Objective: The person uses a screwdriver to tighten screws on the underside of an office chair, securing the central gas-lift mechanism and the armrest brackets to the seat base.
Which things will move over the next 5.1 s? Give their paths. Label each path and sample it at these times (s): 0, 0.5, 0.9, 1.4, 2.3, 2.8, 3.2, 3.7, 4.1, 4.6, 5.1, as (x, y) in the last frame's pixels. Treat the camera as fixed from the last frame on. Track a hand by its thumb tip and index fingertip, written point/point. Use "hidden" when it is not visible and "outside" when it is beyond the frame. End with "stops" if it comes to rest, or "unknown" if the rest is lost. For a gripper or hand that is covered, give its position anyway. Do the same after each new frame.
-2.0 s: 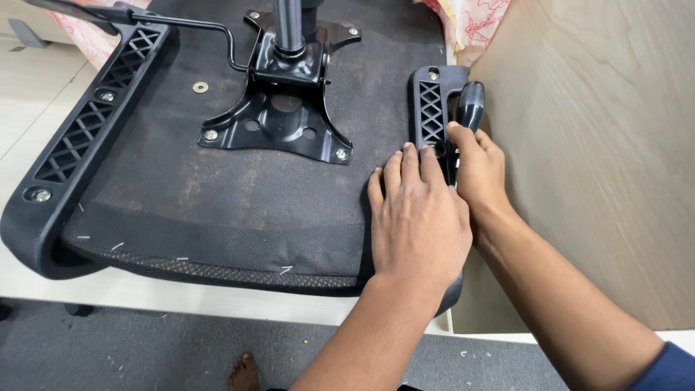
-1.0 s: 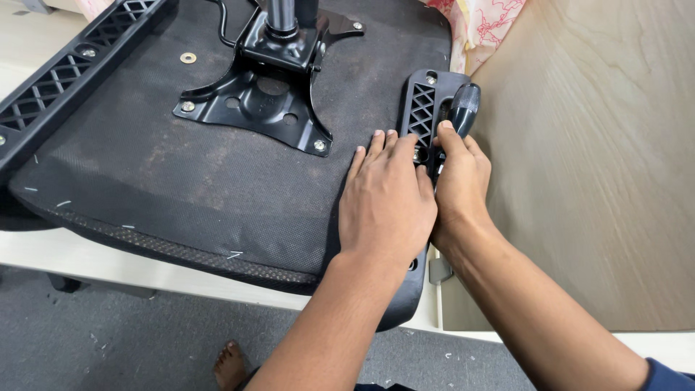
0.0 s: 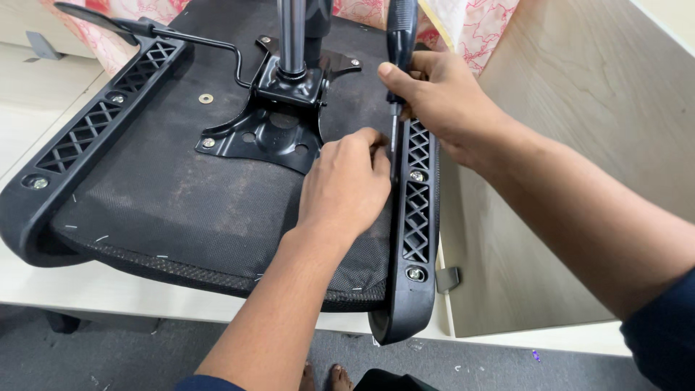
black-handled screwdriver: (399, 63) (393, 20) outside outside outside outside outside stops
left hand: (380, 150)/(382, 144) (397, 137)/(387, 116) (395, 114)/(381, 101) (363, 85)/(355, 82) (364, 90)/(336, 60) (362, 84)/(345, 79) (360, 85)/(343, 79) (366, 82)/(342, 73) (365, 74)/(348, 71) stops
right hand: (376, 63)/(380, 84) (386, 42)/(381, 36) (400, 19)/(387, 15) outside outside stops

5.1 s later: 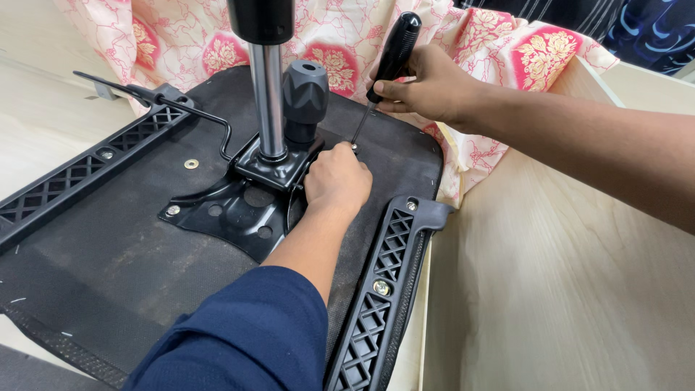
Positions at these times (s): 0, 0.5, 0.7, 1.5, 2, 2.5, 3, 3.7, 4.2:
black-handled screwdriver: (383, 75) (383, 79) (387, 76) (386, 72) (369, 67) (387, 80) (378, 73) stops
left hand: (359, 164)/(347, 156) (358, 165)/(348, 154) (360, 165)/(350, 152) (357, 170)/(351, 152) (354, 174)/(351, 149) (357, 175)/(350, 152) (357, 175)/(351, 151) (358, 166)/(356, 171) (349, 133)/(351, 133)
right hand: (377, 88)/(376, 85) (377, 92)/(374, 89) (380, 89)/(379, 83) (379, 81)/(375, 75) (360, 81)/(365, 77) (379, 94)/(379, 88) (370, 86)/(376, 83) (365, 85)/(375, 85) (368, 93)/(366, 84)

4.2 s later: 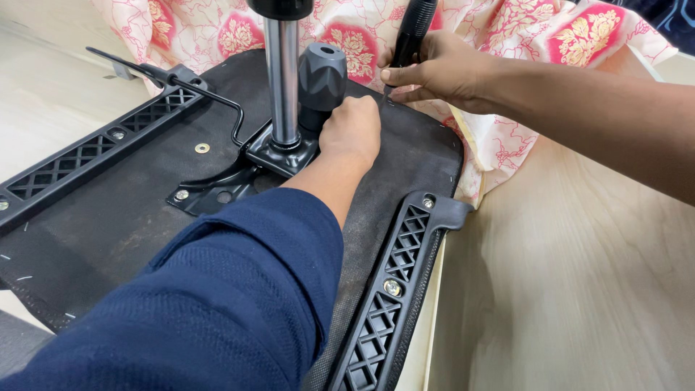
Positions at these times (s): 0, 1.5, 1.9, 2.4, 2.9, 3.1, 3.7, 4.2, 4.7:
right hand: (386, 78)/(384, 68) (402, 79)/(395, 67) (382, 73)/(391, 62) (404, 81)/(384, 55) (387, 76)/(383, 64) (377, 65)/(387, 62) (400, 97)/(390, 82) (397, 84)/(401, 56) (388, 84)/(387, 73)

